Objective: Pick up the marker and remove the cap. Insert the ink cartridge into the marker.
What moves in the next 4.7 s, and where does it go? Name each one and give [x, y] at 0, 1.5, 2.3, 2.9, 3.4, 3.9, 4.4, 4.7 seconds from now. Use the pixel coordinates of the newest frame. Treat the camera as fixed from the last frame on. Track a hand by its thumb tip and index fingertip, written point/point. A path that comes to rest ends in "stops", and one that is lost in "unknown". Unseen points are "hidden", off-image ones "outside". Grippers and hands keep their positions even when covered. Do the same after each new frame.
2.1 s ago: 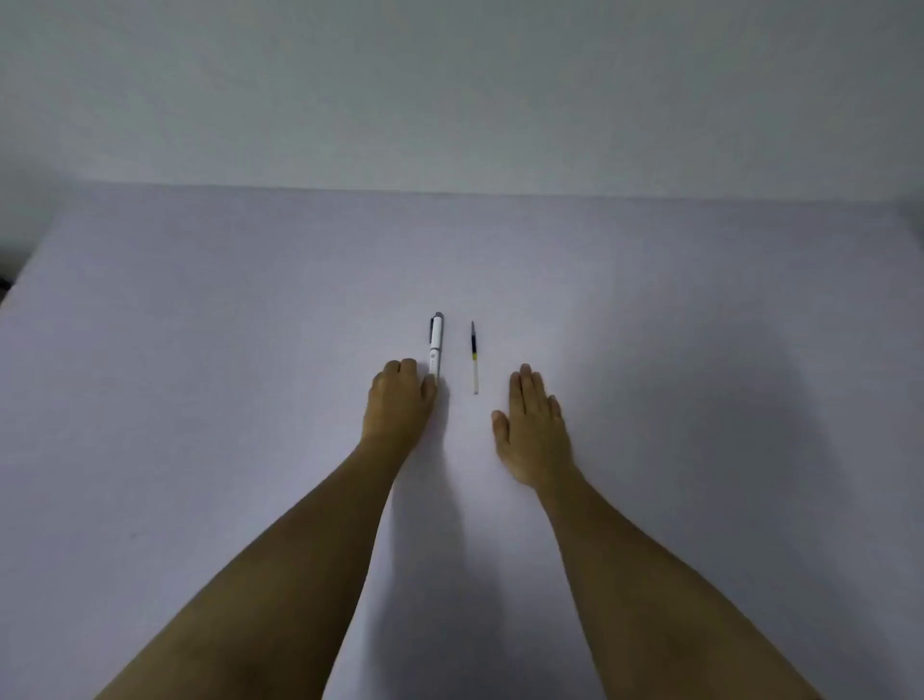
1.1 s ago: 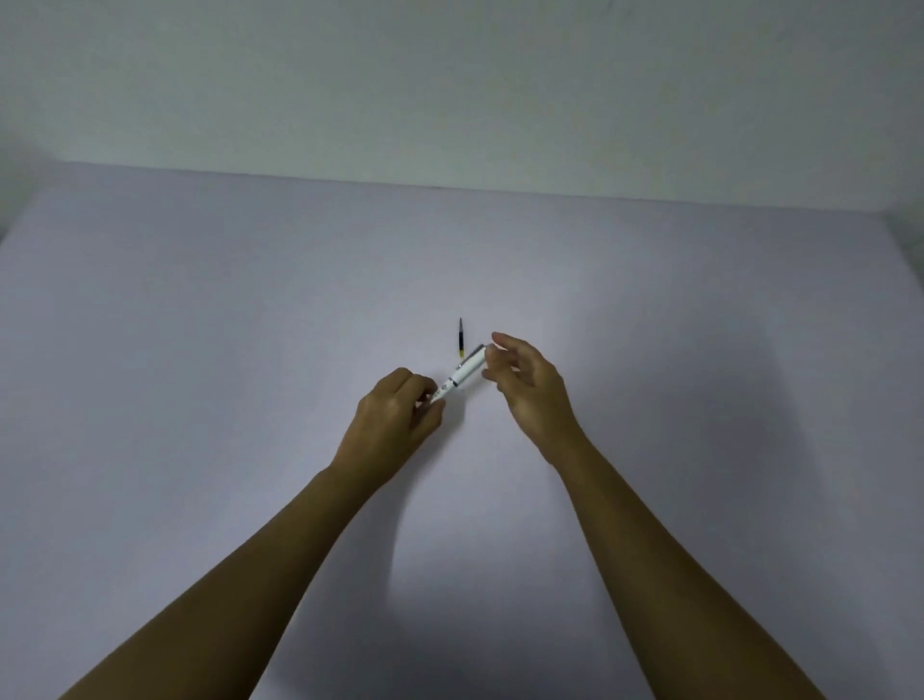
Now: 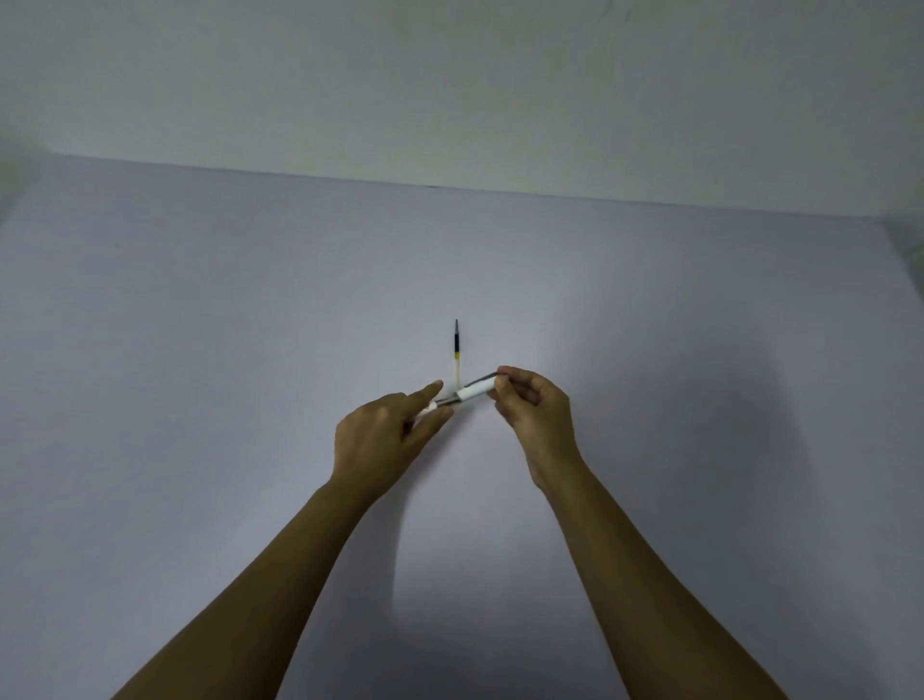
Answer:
white marker barrel: [424, 410] [437, 395] [446, 414] [446, 410] [444, 407] [442, 410] [448, 406] [454, 399]
white marker cap with clip: [479, 387] [494, 410] stops
silver marker tip section: [448, 400] [479, 384] [504, 404] [492, 400] [503, 396] [494, 400] [494, 398] [504, 387]
left hand: [439, 406]/[433, 380] [434, 403]/[431, 386] [436, 420]/[438, 406] [436, 417]/[438, 403] [434, 410]/[436, 397] [434, 412]/[433, 402] [441, 409]/[443, 398] [447, 403]/[448, 393]
right hand: [502, 379]/[501, 371] [479, 375]/[473, 386] [485, 413]/[487, 400] [492, 396]/[491, 408] [484, 394]/[487, 384] [488, 375]/[492, 404] [493, 391]/[495, 397] [494, 370]/[505, 386]

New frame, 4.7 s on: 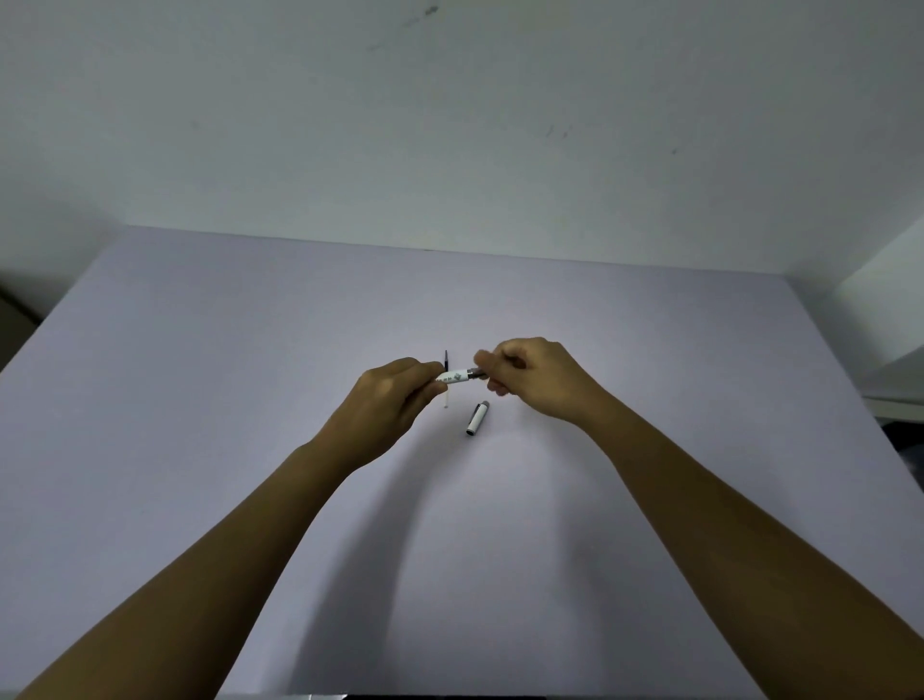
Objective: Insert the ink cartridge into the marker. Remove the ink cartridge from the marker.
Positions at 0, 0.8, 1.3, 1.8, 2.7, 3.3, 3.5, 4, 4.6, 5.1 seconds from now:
white marker barrel: [443, 378] [436, 372] [431, 383] [414, 390] [432, 378] [405, 370] [401, 372] [397, 370] [378, 373] [412, 373]
silver marker tip section: [478, 372] [496, 325] [502, 358] [487, 426] stops
white ink cartridge: hidden [467, 350] [448, 356] [428, 363] [451, 346] [464, 368] [460, 376] stops
clear black and yellow ink cartridge: [446, 369] [446, 369] [446, 369] [446, 369] [446, 369] [446, 369] [446, 369] [446, 369] [429, 346] [463, 300]
left hand: [439, 382]/[440, 379] [431, 377]/[436, 381] [431, 388]/[430, 387] [415, 396]/[414, 397] [433, 386]/[430, 387] [405, 374]/[400, 381] [402, 377]/[399, 380] [398, 375]/[396, 380] [379, 376]/[376, 383] [408, 380]/[411, 379]
right hand: [471, 358]/[479, 372] [497, 331]/[501, 311] [504, 356]/[503, 349] [486, 420]/[498, 421] [461, 331]/[456, 334] [462, 358]/[468, 357] [456, 365]/[465, 364] [448, 351]/[458, 354] [429, 337]/[430, 337] [470, 292]/[473, 288]

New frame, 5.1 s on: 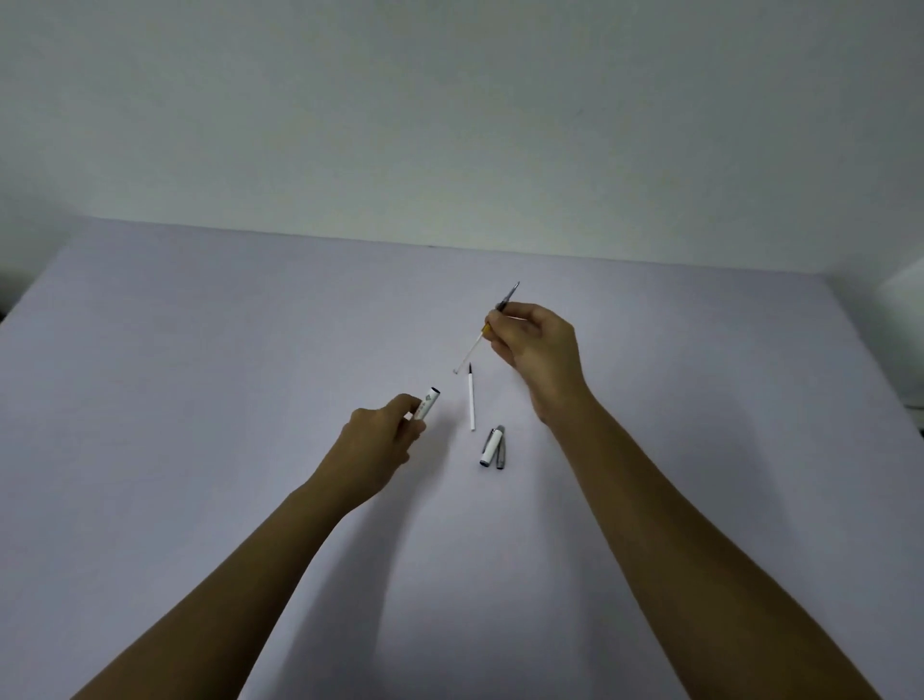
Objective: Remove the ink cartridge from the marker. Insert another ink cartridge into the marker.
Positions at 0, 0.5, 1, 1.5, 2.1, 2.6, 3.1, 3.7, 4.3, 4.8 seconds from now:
white marker barrel: [423, 408] [442, 398] [433, 390] [421, 404] [426, 413] [433, 429] [427, 436] [435, 435] [439, 432] [431, 427]
silver marker tip section: [501, 453] [501, 453] [501, 453] [503, 455] [520, 402] [506, 376] [496, 399] [489, 421] [488, 424] [493, 413]
clear black and yellow ink cartridge: [487, 329] [478, 359] [456, 362] [443, 378] [450, 386] [461, 406] [461, 414] hidden hidden hidden
left hand: [419, 417]/[422, 415] [436, 408]/[436, 410] [425, 403]/[419, 419] [414, 415]/[410, 431] [418, 423]/[414, 437] [427, 437]/[421, 450] [419, 441]/[408, 458] [427, 437]/[413, 443] [431, 436]/[416, 439] [421, 431]/[404, 440]
right hand: [493, 315]/[497, 309] [482, 344]/[484, 342] [485, 345]/[479, 370] [504, 453]/[521, 450] [518, 399]/[519, 389] [507, 369]/[513, 361] [494, 398]/[497, 385] [484, 420]/[488, 422] [489, 410]/[491, 411] [484, 418]/[489, 389]

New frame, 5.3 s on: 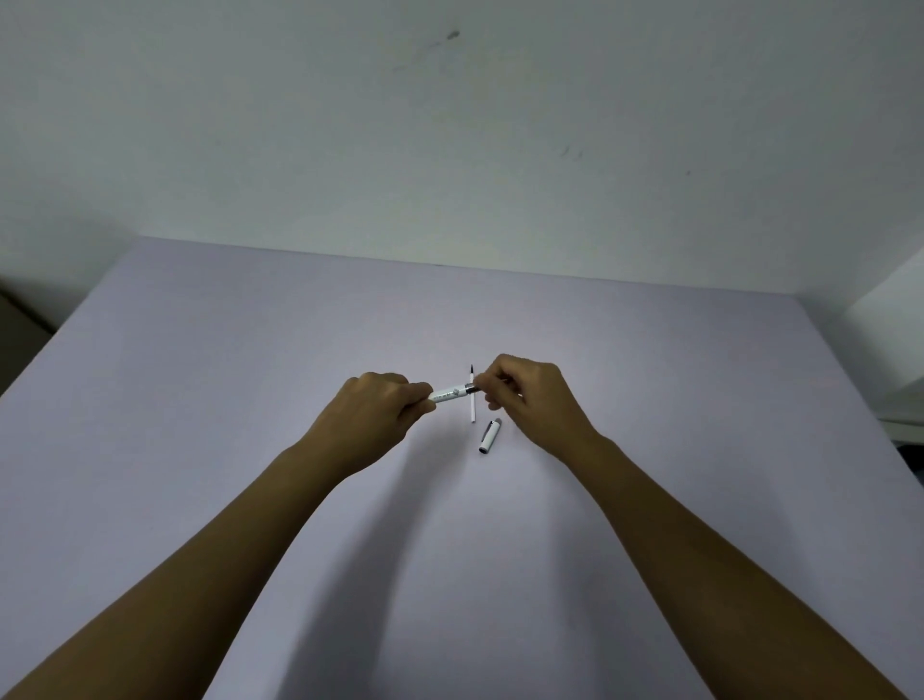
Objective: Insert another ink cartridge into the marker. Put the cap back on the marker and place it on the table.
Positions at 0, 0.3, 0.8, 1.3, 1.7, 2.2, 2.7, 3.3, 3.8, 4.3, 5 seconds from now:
white marker barrel: [439, 397] [441, 394] [443, 387] [444, 384] [441, 379] [429, 383] [399, 405] [412, 371] [409, 374] [416, 368] [432, 401]
white marker cap with clip: [489, 436] [489, 436] [489, 436] [489, 436] [489, 436] [489, 436] [490, 431] [481, 328] [477, 329] [453, 336] [439, 366]
silver marker tip section: [476, 387] [486, 382] [491, 374] [482, 376] [475, 370] [471, 367] [437, 390] [449, 354] [444, 356] hidden hidden
left hand: [431, 396]/[417, 404] [433, 394]/[418, 401] [435, 387]/[420, 393] [436, 384]/[421, 391] [432, 381]/[418, 388] [422, 385]/[405, 396] [392, 407]/[376, 419] [406, 375]/[390, 389] [400, 378]/[382, 392] [407, 373]/[389, 390] [426, 415]/[425, 433]
right hand: [476, 377]/[482, 389] [476, 382]/[483, 387] [479, 379]/[484, 371] [481, 359]/[486, 378] [477, 362]/[480, 371] [514, 382]/[510, 382] [492, 419]/[494, 420] [496, 315]/[499, 319] [494, 316]/[496, 319] [471, 325]/[480, 329] [491, 417]/[501, 399]

